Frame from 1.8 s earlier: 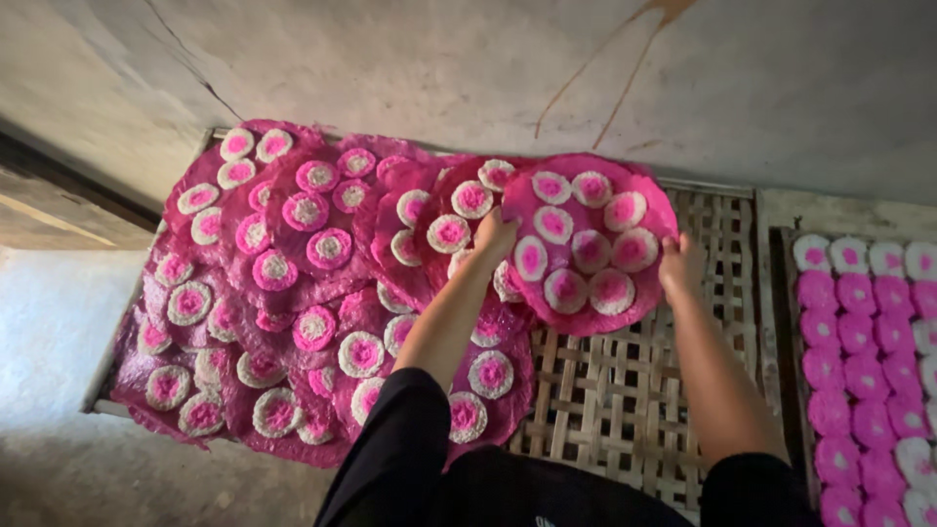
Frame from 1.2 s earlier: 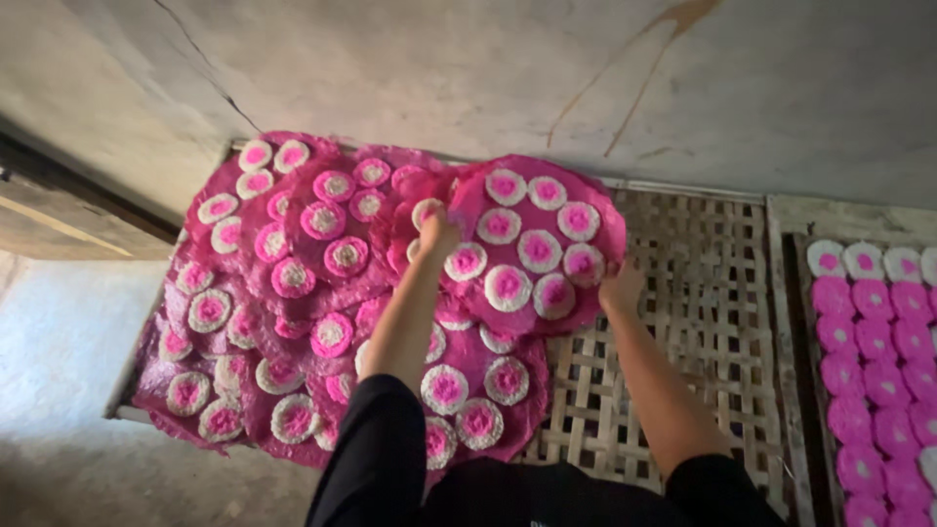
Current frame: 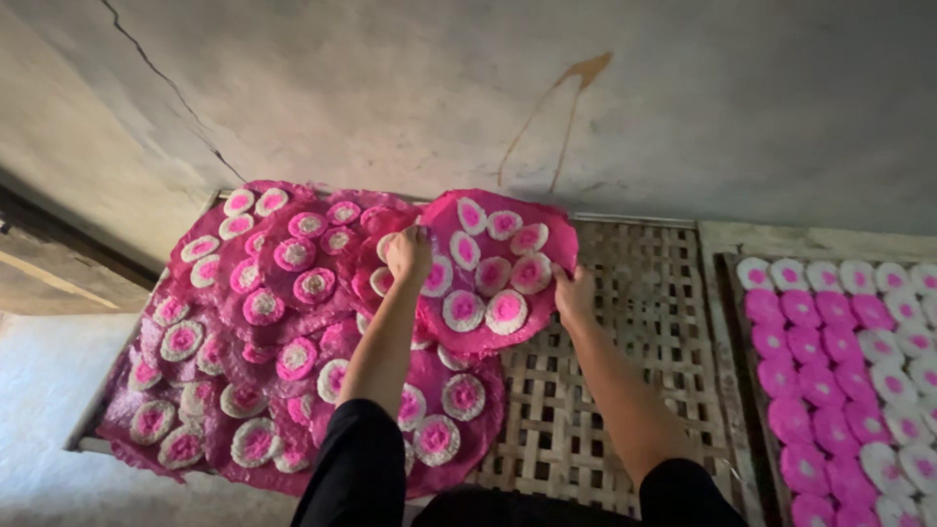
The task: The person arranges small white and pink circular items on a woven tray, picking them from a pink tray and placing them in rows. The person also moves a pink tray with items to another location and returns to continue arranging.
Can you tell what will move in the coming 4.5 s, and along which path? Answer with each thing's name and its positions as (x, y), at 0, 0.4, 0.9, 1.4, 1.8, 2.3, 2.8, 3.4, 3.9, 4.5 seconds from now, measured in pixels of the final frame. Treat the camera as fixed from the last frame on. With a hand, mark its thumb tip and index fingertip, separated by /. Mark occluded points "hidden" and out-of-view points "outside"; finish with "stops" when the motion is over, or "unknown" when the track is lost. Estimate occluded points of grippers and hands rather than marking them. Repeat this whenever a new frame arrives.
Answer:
pink round mesh sheet: (493, 271) (553, 368) (606, 486) outside outside outside outside outside outside outside
white cracker with pink center: (471, 215) (534, 289) (620, 380) outside outside outside outside outside outside outside
white cracker with pink center: (504, 224) (571, 309) (655, 422) outside outside outside outside outside outside outside
white cracker with pink center: (529, 239) (604, 327) (686, 463) outside outside outside outside outside outside outside
white cracker with pink center: (464, 250) (527, 329) (588, 417) outside outside outside outside outside outside outside
white cracker with pink center: (493, 274) (556, 368) (602, 475) outside outside outside outside outside outside outside
white cracker with pink center: (531, 272) (608, 369) (663, 518) outside outside outside outside outside outside outside
white cracker with pink center: (435, 275) (485, 356) (530, 421) (750, 512) outside outside outside (911, 429) outside outside
white cracker with pink center: (463, 310) (518, 411) (534, 498) outside outside outside outside outside outside outside
white cracker with pink center: (507, 310) (575, 420) outside outside outside outside outside outside outside outside
left hand: (423, 229)/(421, 238) (478, 299)/(476, 300) (556, 359)/(560, 362) (804, 446)/(807, 458) outside outside outside (868, 404)/(850, 391) outside outside
right hand: (554, 264)/(556, 263) (643, 365)/(644, 356) outside/(725, 526) outside outside outside outside outside outside outside

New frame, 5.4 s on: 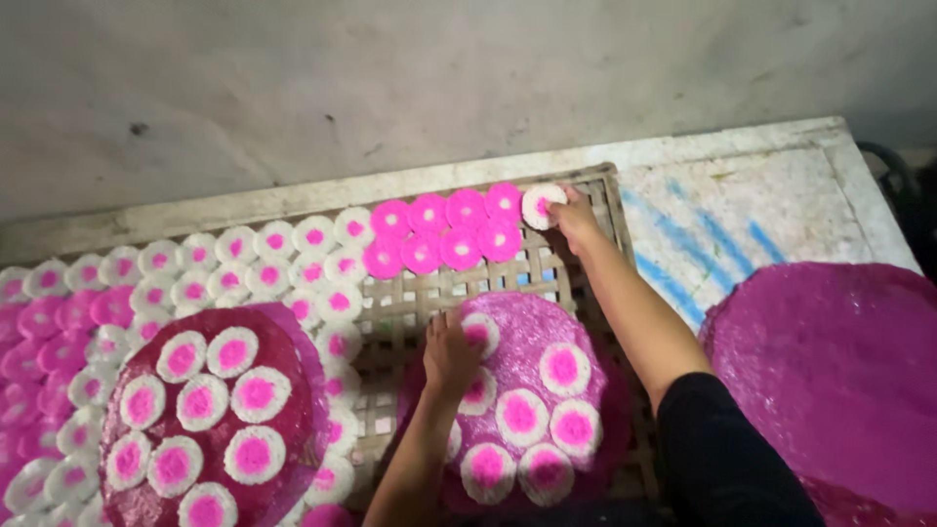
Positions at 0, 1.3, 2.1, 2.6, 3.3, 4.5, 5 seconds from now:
white cracker with pink center: (477, 335) (566, 194) (578, 206) stops
white cracker with pink center: (564, 369) (564, 369) (570, 330) (540, 235) (526, 241) (524, 259) (524, 259)
white cracker with pink center: (473, 389) (473, 389) (473, 389) (482, 394) (572, 240) (563, 251) (563, 251)
white cracker with pink center: (521, 417) (521, 417) (521, 417) (521, 417) (521, 417) (483, 417) (375, 307)
white cracker with pink center: (575, 426) (575, 426) (575, 426) (575, 426) (575, 426) (612, 262) (604, 219)
left hand: (480, 337)/(461, 312) (533, 220)/(538, 195) (537, 339)/(529, 338) (479, 385)/(468, 375) (550, 278)/(551, 261) (489, 406)/(488, 397) (396, 318)/(385, 306)
right hand: (544, 206)/(547, 190) (572, 194)/(583, 176) (564, 339)/(565, 320) (544, 238)/(548, 216) (580, 239)/(577, 227) (615, 260)/(615, 245) (604, 231)/(617, 206)

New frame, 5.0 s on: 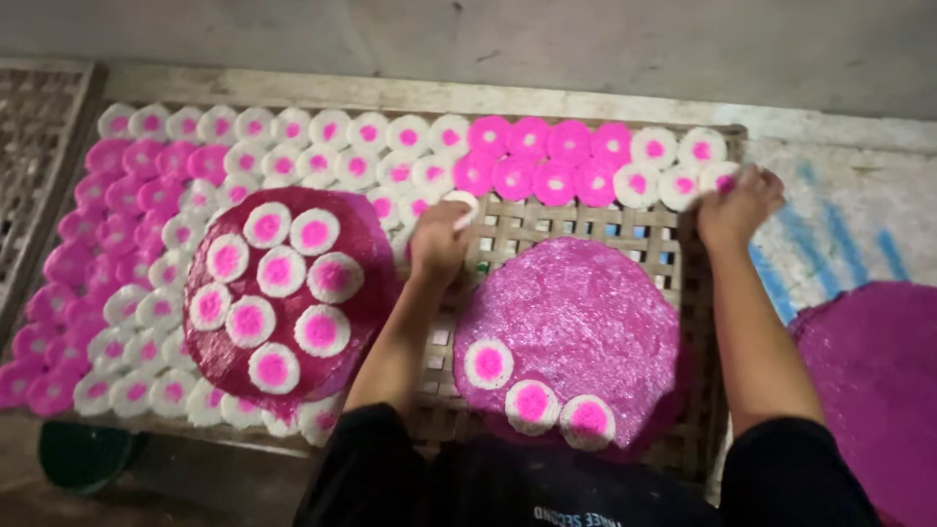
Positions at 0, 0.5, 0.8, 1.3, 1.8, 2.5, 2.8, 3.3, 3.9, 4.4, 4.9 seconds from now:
white cracker with pink center: (461, 209) (443, 237) (439, 237) (447, 241) (439, 229) stops
white cracker with pink center: (720, 181) (697, 209) stops
white cracker with pink center: (488, 363) (488, 363) (457, 387) (497, 363) (503, 241) (496, 229) (492, 236) (477, 224) stops
white cracker with pink center: (531, 405) (531, 405) (531, 405) (531, 405) (531, 405) (531, 405) (531, 405) (511, 420) (525, 266) (536, 230) (531, 243)
white cracker with pink center: (587, 422) (587, 422) (587, 422) (587, 422) (587, 422) (587, 422) (587, 422) (554, 429) (589, 421) (612, 396) (574, 356)
left hand: (471, 228)/(464, 213) (437, 224)/(433, 212) (437, 219)/(433, 205) (446, 223)/(441, 210) (442, 225)/(442, 208) (443, 229)/(431, 214) (440, 225)/(431, 208) (503, 425)/(508, 401) (517, 286)/(515, 271) (530, 232)/(517, 213) (526, 241)/(535, 208)
right hand: (713, 195)/(738, 171) (541, 356)/(533, 346) (449, 415)/(438, 386) (489, 338)/(494, 327) (505, 240)/(508, 237) (502, 229)/(514, 212) (502, 237)/(514, 215) (539, 454)/(542, 420) (600, 429)/(596, 413) (629, 399)/(623, 379) (592, 357)/(589, 338)

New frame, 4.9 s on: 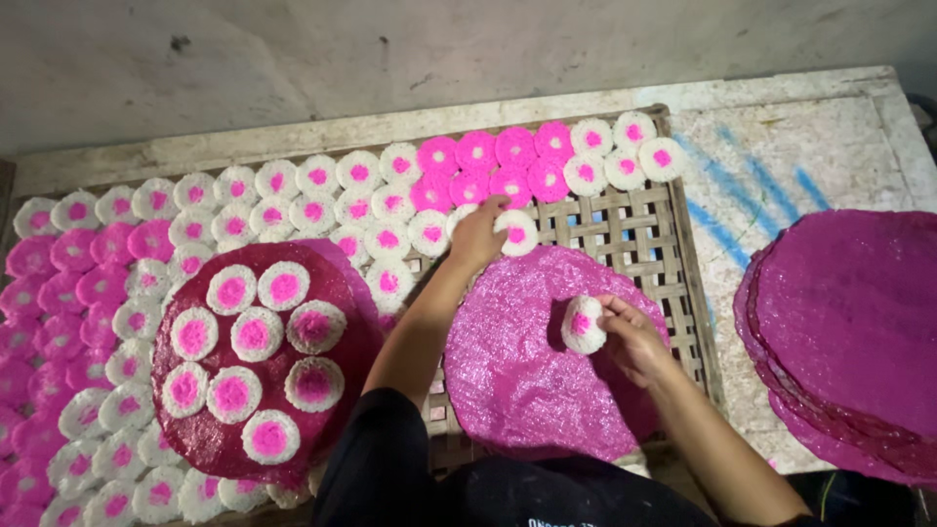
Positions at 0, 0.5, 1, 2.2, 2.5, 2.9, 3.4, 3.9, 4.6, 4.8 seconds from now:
pink round mesh sheet: (556, 356) (556, 356) (556, 356) (877, 328) (869, 292) stops
dark red round mesh sheet: (263, 359) (263, 359) (263, 359) (263, 359) (258, 376) (280, 360) (276, 367) (274, 360) (410, 368) (482, 362)
white cracker with pink center: (514, 233) (507, 224) (492, 220) stops
white cracker with pink center: (583, 324) (560, 244) (538, 218) (530, 213) stops
white cracker with pink center: (193, 332) (193, 332) (193, 332) (193, 332) (193, 332) (196, 357) (197, 364) (182, 363) (335, 358) (421, 356)
white cracker with pink center: (231, 290) (231, 290) (231, 290) (231, 290) (231, 290) (231, 309) (239, 311) (231, 301) (401, 300) (479, 298)
white cracker with pink center: (284, 285) (284, 285) (284, 285) (284, 285) (284, 285) (291, 287) (293, 294) (288, 286) (441, 308) (524, 314)
white cracker with pink center: (256, 334) (256, 334) (256, 334) (256, 334) (256, 334) (265, 343) (266, 352) (254, 347) (403, 365) (486, 365)
white cracker with pink center: (315, 326) (315, 326) (315, 326) (315, 326) (315, 326) (326, 324) (326, 334) (319, 326) (464, 356) (545, 364)
white cracker with pink center: (184, 389) (184, 389) (184, 389) (184, 389) (184, 389) (194, 411) (194, 414) (184, 410) (317, 400) (406, 393)
white cracker with pink center: (234, 394) (234, 394) (234, 394) (234, 394) (234, 394) (246, 404) (245, 410) (240, 402) (376, 408) (459, 403)
white cracker with pink center: (313, 384) (313, 384) (313, 384) (313, 384) (313, 384) (333, 375) (329, 386) (323, 378) (454, 415) (536, 417)
white cracker with pink center: (271, 436) (271, 436) (271, 436) (271, 436) (271, 436) (291, 439) (287, 445) (285, 434) (404, 455) (485, 449)
left hand: (508, 233)/(508, 201) (492, 225)/(501, 198) (489, 248)/(495, 233) (386, 434)/(380, 415) (223, 435)/(190, 429) (209, 438)/(175, 443) (209, 430)/(186, 437) (205, 423)/(193, 424) (252, 402)/(235, 397) (378, 354)/(370, 341)
right hand: (599, 320)/(590, 304) (561, 244)/(564, 227) (544, 217)/(550, 198) outside (562, 292)/(566, 273) (346, 286)/(354, 265) (345, 292)/(343, 267) (340, 285)/(344, 277) (488, 313)/(491, 304) (567, 320)/(575, 308)

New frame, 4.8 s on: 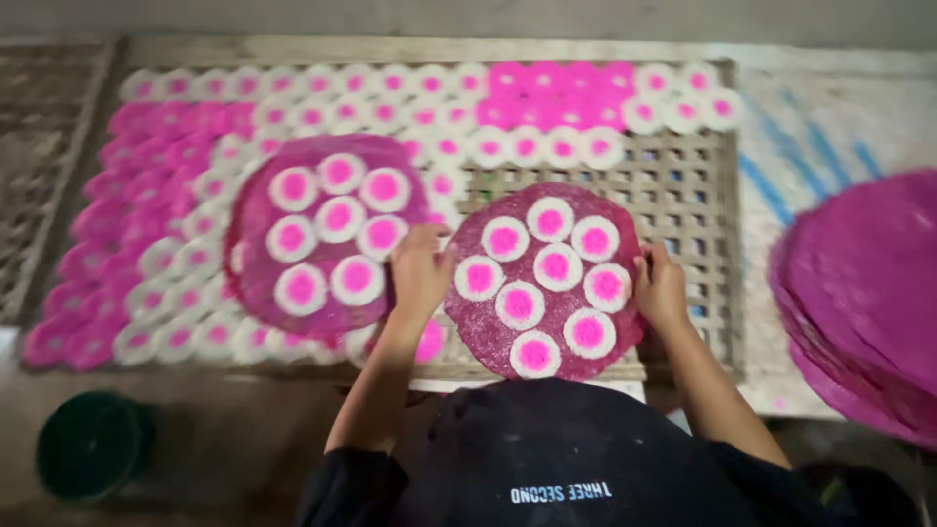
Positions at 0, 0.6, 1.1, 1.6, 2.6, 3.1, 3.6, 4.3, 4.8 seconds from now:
dark red round mesh sheet: (542, 281) (580, 276) (580, 276) (580, 276) (580, 276) (580, 276) (580, 276) (581, 297) (575, 303)
white cracker with pink center: (505, 239) (567, 198) (567, 198) (567, 198) (705, 163) (744, 145) (737, 144) (724, 152) (724, 152)
white cracker with pink center: (550, 220) (587, 207) (589, 189) (652, 164) (690, 154) stops
white cracker with pink center: (594, 239) (627, 216) (645, 148) stops
white cracker with pink center: (558, 268) (610, 244) (610, 244) (610, 244) (610, 244) (610, 244) (604, 257) (595, 274) (607, 239)
white cracker with pink center: (608, 287) (637, 287) stops
white cracker with pink center: (479, 278) (497, 276) (511, 274) (511, 274) (511, 274) (511, 274) (511, 274) (511, 274) (518, 305)
white cracker with pink center: (520, 305) (542, 321) stops
white cracker with pink center: (534, 354) (564, 368) stops
left hand: (450, 248)/(445, 235) (575, 213)/(568, 198) (585, 191)/(584, 179) (635, 183)/(635, 167) (622, 243)/(613, 222) (569, 273)/(566, 257) (583, 266)/(579, 247) (494, 292)/(483, 262) (503, 314)/(483, 281)
right hand: (631, 258)/(640, 248) (635, 234)/(632, 222) (648, 148)/(660, 134) (658, 169)/(653, 163) (686, 189)/(685, 186) (735, 157)/(740, 145) (724, 164)/(750, 143) (577, 248)/(580, 235) (606, 239)/(610, 233)

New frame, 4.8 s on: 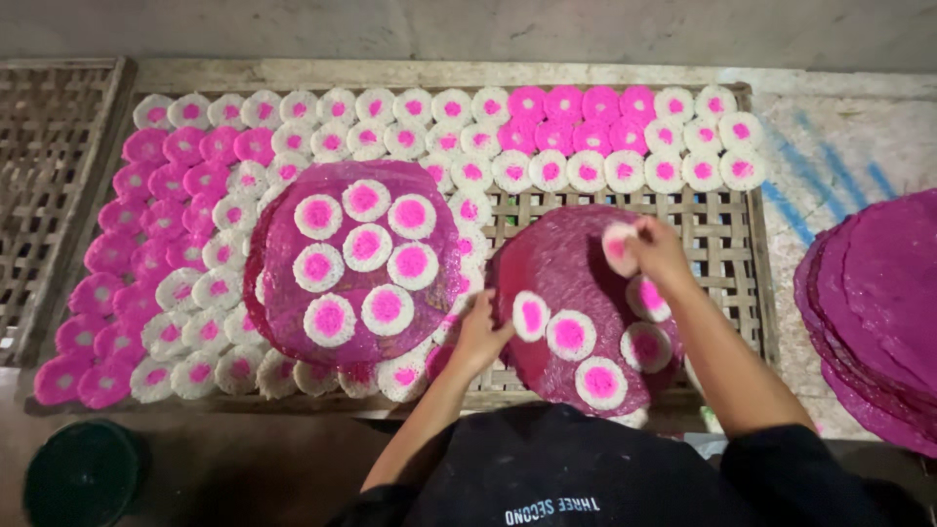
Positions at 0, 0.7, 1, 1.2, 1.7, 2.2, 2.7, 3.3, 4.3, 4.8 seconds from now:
dark red round mesh sheet: (586, 312) (558, 324) (543, 315) (537, 320) (521, 331) stops
white cracker with pink center: (621, 249) (505, 197) stops
white cracker with pink center: (650, 297) (614, 290) (596, 286) (595, 290) (557, 208) (551, 196) stops
white cracker with pink center: (530, 315) (508, 351) (500, 346) (494, 356) (467, 385) (481, 380) (581, 212) (604, 199) stops
white cracker with pink center: (571, 335) (571, 335) (571, 335) (571, 335) (571, 335) (571, 335) (516, 364) (519, 358) (518, 311) (608, 260)
white cracker with pink center: (646, 347) (646, 347) (646, 347) (646, 347) (646, 347) (646, 347) (646, 347) (579, 328) (622, 207) (622, 208)
left hand: (515, 324)/(493, 291) (487, 355)/(478, 348) (476, 354)/(468, 347) (468, 365)/(459, 357) (465, 379)/(452, 347) (490, 369)/(476, 363) (521, 366)/(517, 331) (518, 358)/(514, 342) (530, 306)/(533, 293) (592, 353)/(597, 323)
right hand: (617, 247)/(620, 242) (540, 213)/(545, 190) (587, 312)/(601, 286) (592, 304)/(595, 293) (564, 196)/(560, 188) (535, 240)/(543, 237) (582, 219)/(578, 205) (586, 342)/(575, 317) (633, 206)/(646, 187) (631, 244)/(624, 236)

